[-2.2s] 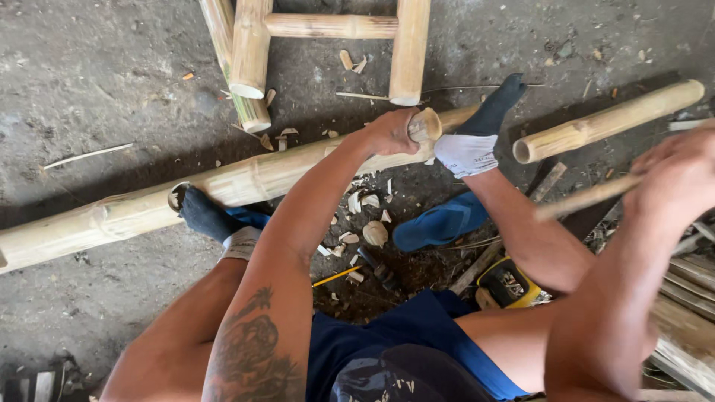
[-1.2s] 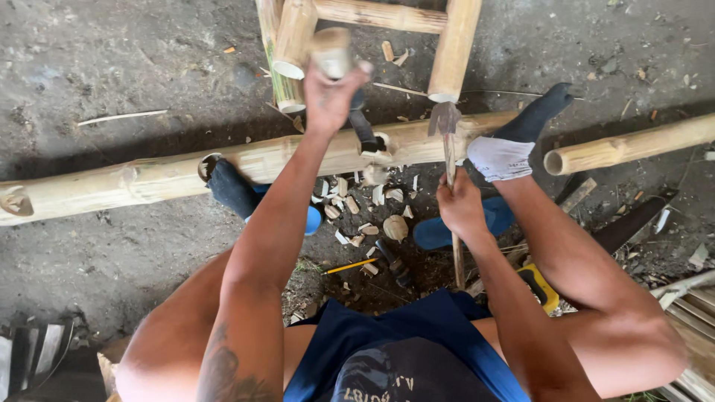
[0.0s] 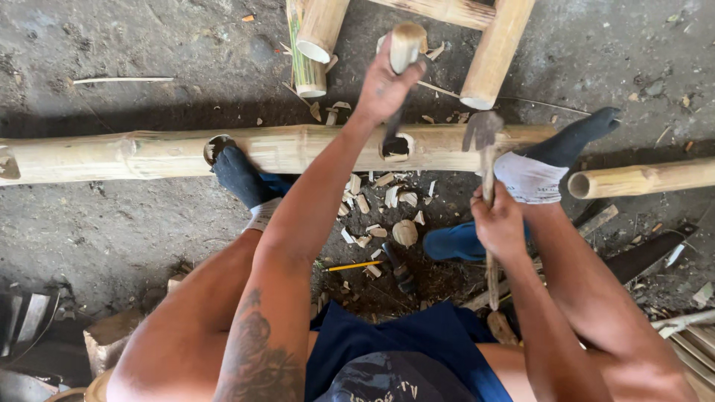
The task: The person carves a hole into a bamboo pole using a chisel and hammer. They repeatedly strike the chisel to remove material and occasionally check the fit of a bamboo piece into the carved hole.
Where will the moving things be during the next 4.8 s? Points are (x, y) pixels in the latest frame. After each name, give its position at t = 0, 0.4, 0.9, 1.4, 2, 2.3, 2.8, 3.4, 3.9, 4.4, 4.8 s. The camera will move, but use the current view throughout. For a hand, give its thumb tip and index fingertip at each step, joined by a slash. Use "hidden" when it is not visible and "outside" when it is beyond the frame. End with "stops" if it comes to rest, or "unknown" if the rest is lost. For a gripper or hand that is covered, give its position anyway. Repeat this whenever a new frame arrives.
claw hammer with wooden handle: (488, 176) (526, 95) (536, 9) (544, 15) (463, 136) (506, 130) (439, 111) (432, 158) (479, 147) (508, 156) (447, 136)
chisel with wooden handle: (401, 65) (406, 70) (401, 74) (399, 83) (442, 134) (415, 87) (404, 98) (398, 134) (487, 114) (411, 99) (397, 106)
left hand: (422, 68)/(411, 36) (423, 73)/(419, 51) (416, 81)/(415, 57) (414, 88)/(411, 63) (442, 140)/(441, 106) (431, 91)/(423, 65) (420, 101)/(418, 74) (413, 119)/(410, 94) (490, 121)/(491, 99) (429, 108)/(425, 76) (422, 117)/(409, 83)
right hand: (476, 199)/(480, 196) (516, 120)/(521, 105) (528, 34)/(529, 20) (540, 47)/(538, 35) (463, 155)/(467, 147) (498, 153)/(501, 147) (450, 132)/(460, 109) (437, 173)/(444, 155) (468, 163)/(479, 154) (494, 170)/(506, 164) (448, 152)/(453, 135)

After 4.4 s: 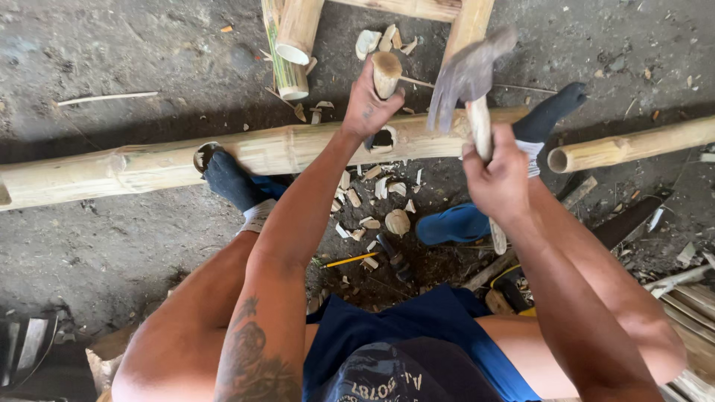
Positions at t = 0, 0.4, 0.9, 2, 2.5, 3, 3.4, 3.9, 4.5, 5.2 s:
claw hammer with wooden handle: (480, 128) (421, 115) (404, 124) (467, 137) (398, 134) (379, 135) (430, 115) (430, 134) (485, 108) (562, 64)
chisel with wooden handle: (384, 85) (371, 93) (371, 108) (379, 96) (356, 123) (353, 129) (355, 130) (391, 120) (380, 62) (397, 73)
left hand: (403, 92)/(396, 61) (397, 101)/(381, 69) (389, 107)/(381, 79) (399, 97)/(386, 71) (379, 121)/(356, 97) (378, 129)/(361, 109) (381, 131)/(363, 115) (396, 135)/(391, 102) (399, 54)/(384, 38) (414, 70)/(395, 53)
right hand: (469, 143)/(479, 136) (424, 131)/(427, 114) (410, 133)/(418, 108) (460, 159)/(463, 150) (419, 155)/(423, 132) (403, 156)/(403, 140) (415, 126)/(421, 95) (436, 159)/(441, 147) (484, 132)/(485, 125) outside

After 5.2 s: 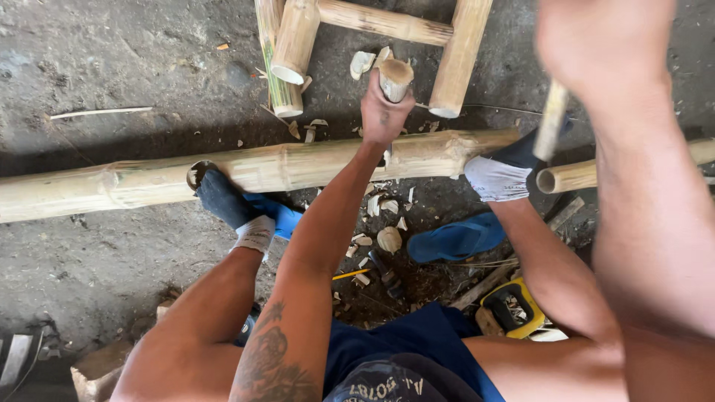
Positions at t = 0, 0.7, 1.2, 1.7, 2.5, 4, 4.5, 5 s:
claw hammer with wooden handle: (556, 95) (423, 90) (456, 62) (464, 131) (455, 101) (465, 152) (478, 150) (452, 140)
chisel with wooden handle: (393, 89) (384, 87) (393, 88) (369, 99) (396, 109) (369, 129) (385, 102) (407, 130)
left hand: (411, 87)/(392, 69) (406, 90)/(385, 68) (411, 100)/(390, 86) (389, 98)/(372, 79) (413, 107)/(399, 88) (389, 121)/(359, 106) (407, 99)/(396, 84) (429, 135)/(421, 110)
right hand: (500, 7)/(509, 5) (444, 116)/(451, 92) (457, 88)/(464, 63) (465, 155)/(465, 147) (458, 121)/(468, 99) (466, 174)/(469, 161) (475, 169)/(479, 164) (465, 164)/(477, 138)

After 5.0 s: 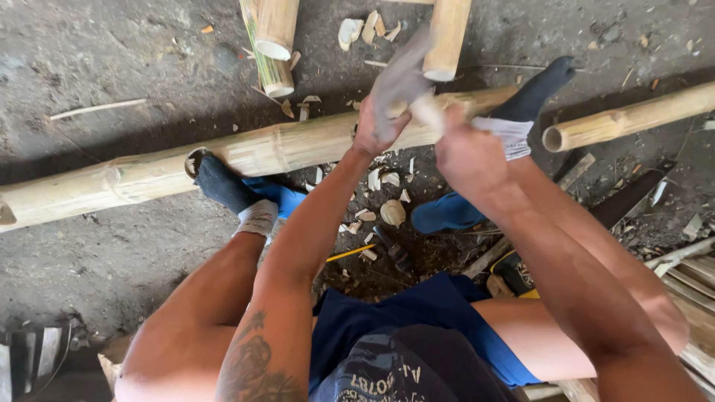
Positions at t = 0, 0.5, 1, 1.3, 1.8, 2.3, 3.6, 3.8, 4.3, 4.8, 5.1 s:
claw hammer with wooden handle: (431, 116) (430, 119) (469, 127) (462, 127) (463, 128) (442, 135) (434, 148) (427, 146) (392, 136) (364, 135) (362, 120)
chisel with wooden handle: (391, 112) (395, 116) (369, 108) (350, 92) (386, 100) (396, 116) (322, 107) (316, 116) (307, 121) (311, 119) (315, 124)
left hand: (414, 115)/(402, 89) (402, 114)/(402, 99) (396, 103)/(368, 83) (378, 80)/(347, 62) (408, 102)/(397, 76) (407, 118)/(404, 92) (343, 91)/(327, 86) (335, 103)/(321, 102) (337, 111)/(324, 106) stops
right hand: (447, 140)/(457, 111) (456, 137)/(469, 118) (468, 148)/(472, 136) (463, 150)/(465, 141) (462, 150)/(466, 141) (448, 158)/(458, 139) (433, 167)/(443, 153) (424, 164)/(434, 151) (399, 151)/(403, 131) (385, 148)/(384, 127) (383, 139)/(383, 121)

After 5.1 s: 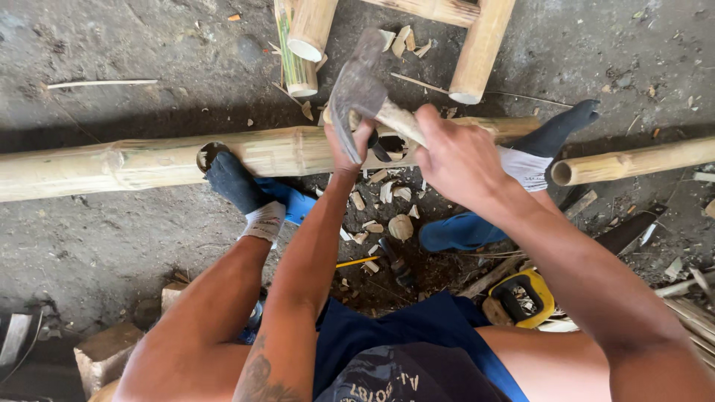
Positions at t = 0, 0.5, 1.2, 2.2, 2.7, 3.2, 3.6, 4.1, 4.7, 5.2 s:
claw hammer with wooden handle: (407, 125) (382, 125) (451, 122) (503, 150) (503, 127) (483, 127) (514, 119) (488, 135) (470, 148) (444, 117)
chisel with wooden handle: (344, 122) (348, 125) (389, 134) (432, 99) (430, 105) (425, 120) (399, 125) (393, 140) (378, 94) (368, 113)
left hand: (372, 114)/(358, 100) (378, 118)/(372, 110) (418, 139)/(407, 124) (452, 107)/(449, 87) (448, 118)/(449, 102) (446, 129)/(443, 104) (423, 140)/(422, 121) (406, 147)/(409, 127) (403, 95)/(392, 91) (406, 122)/(392, 104)
right hand: (425, 147)/(429, 129) (411, 138)/(410, 118) (467, 152)/(476, 132) (498, 173)/(500, 167) (500, 158)/(504, 146) (489, 156)/(502, 140) (492, 151)/(506, 129) (482, 160)/(498, 143) (462, 156)/(472, 139) (449, 129)/(458, 109)

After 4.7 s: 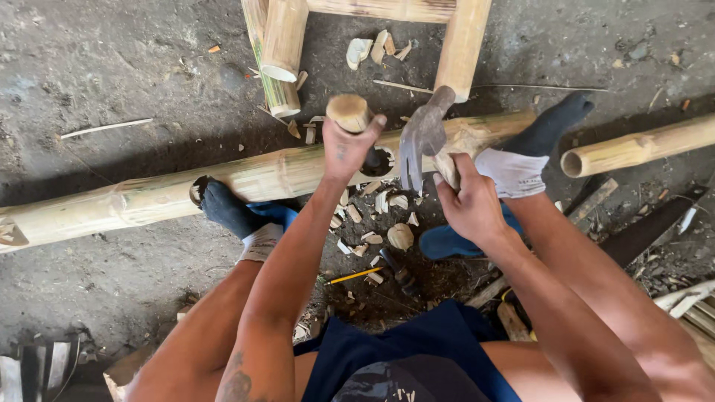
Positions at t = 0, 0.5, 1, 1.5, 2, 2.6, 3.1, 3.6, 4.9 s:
claw hammer with wooden handle: (447, 170) (411, 144) (412, 171) (462, 164) (405, 145) (419, 156) (406, 179) (413, 197) (455, 262)
chisel with wooden handle: (352, 121) (345, 139) (376, 165) (375, 127) (370, 141) (381, 115) (363, 175) (383, 192) (397, 224)
left hand: (378, 120)/(366, 117) (384, 145)/(369, 129) (403, 157)/(392, 139) (404, 128)/(380, 111) (391, 135)/(385, 119) (406, 114)/(394, 93) (390, 179)/(386, 162) (394, 190)/(396, 173) (387, 241)/(414, 236)
right hand: (439, 179)/(448, 161) (418, 156)/(424, 135) (424, 188)/(432, 169) (457, 175)/(467, 166) (424, 159)/(425, 135) (433, 178)/(440, 157) (417, 191)/(425, 173) (428, 211)/(433, 198) (439, 267)/(447, 253)

